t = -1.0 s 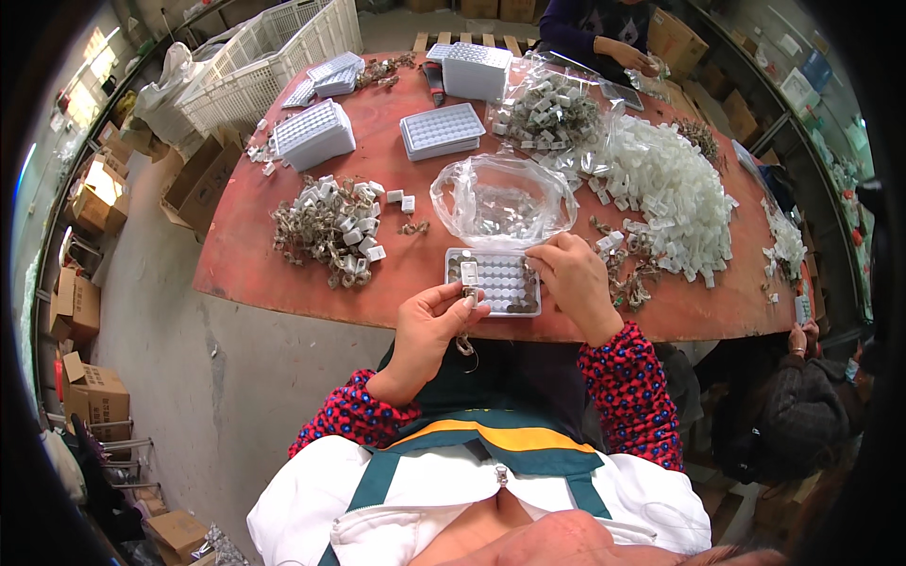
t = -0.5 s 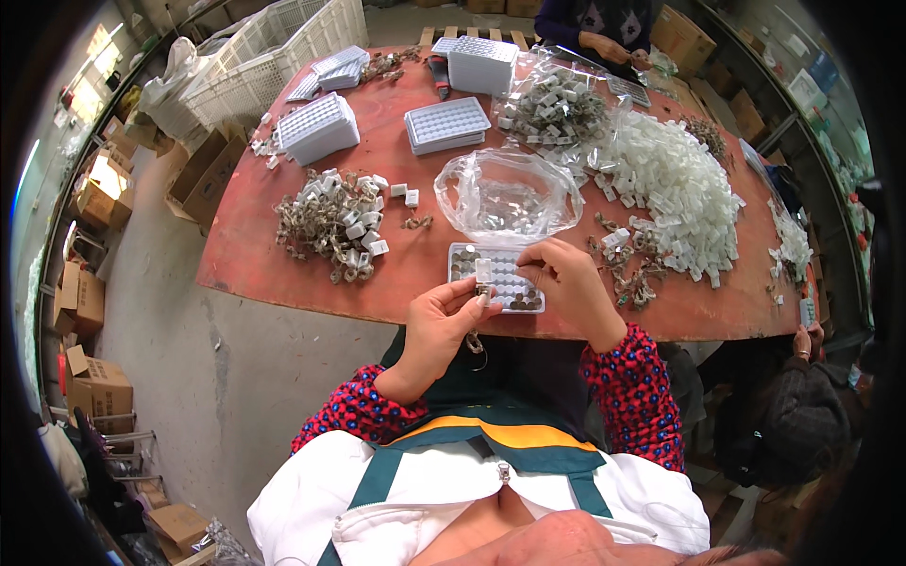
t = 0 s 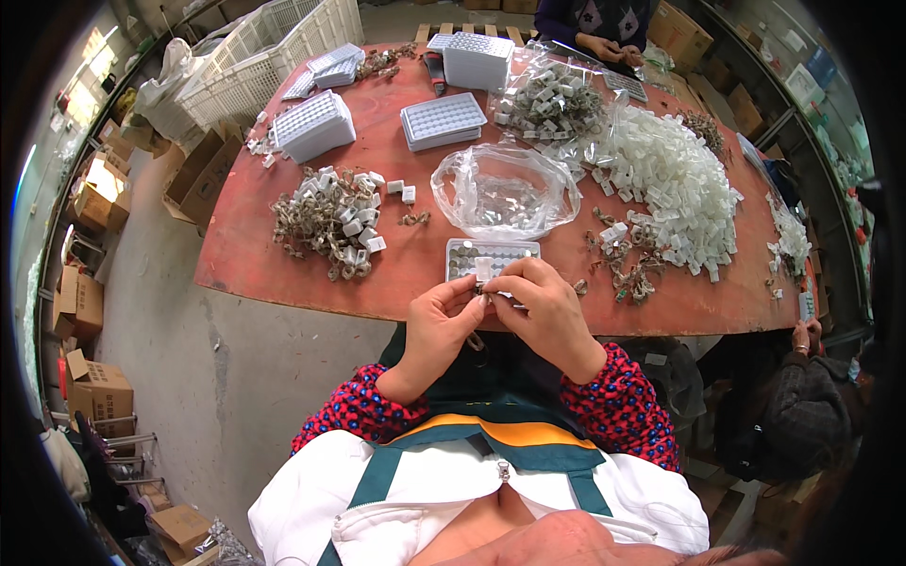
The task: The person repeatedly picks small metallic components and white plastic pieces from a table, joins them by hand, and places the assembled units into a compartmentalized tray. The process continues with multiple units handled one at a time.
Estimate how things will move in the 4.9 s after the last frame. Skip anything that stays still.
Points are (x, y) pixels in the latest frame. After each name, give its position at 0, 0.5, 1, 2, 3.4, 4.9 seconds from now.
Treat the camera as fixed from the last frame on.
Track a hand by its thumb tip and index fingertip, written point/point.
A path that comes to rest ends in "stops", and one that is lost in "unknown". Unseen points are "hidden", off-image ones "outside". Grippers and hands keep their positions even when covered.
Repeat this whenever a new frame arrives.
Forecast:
white plastic keychain piece with metal clasp: (483, 275) (481, 273) (487, 271) (491, 275) (489, 305) (488, 299)
left hand: (479, 298)/(480, 276) (479, 291)/(482, 275) (485, 293)/(486, 274) (486, 303)/(489, 273) (492, 316)/(491, 286) (472, 292)/(491, 279)
right hand: (497, 298)/(496, 288) (529, 256)/(530, 250) (507, 286)/(511, 275) (503, 295)/(504, 286) (501, 320)/(501, 303) (503, 299)/(504, 290)

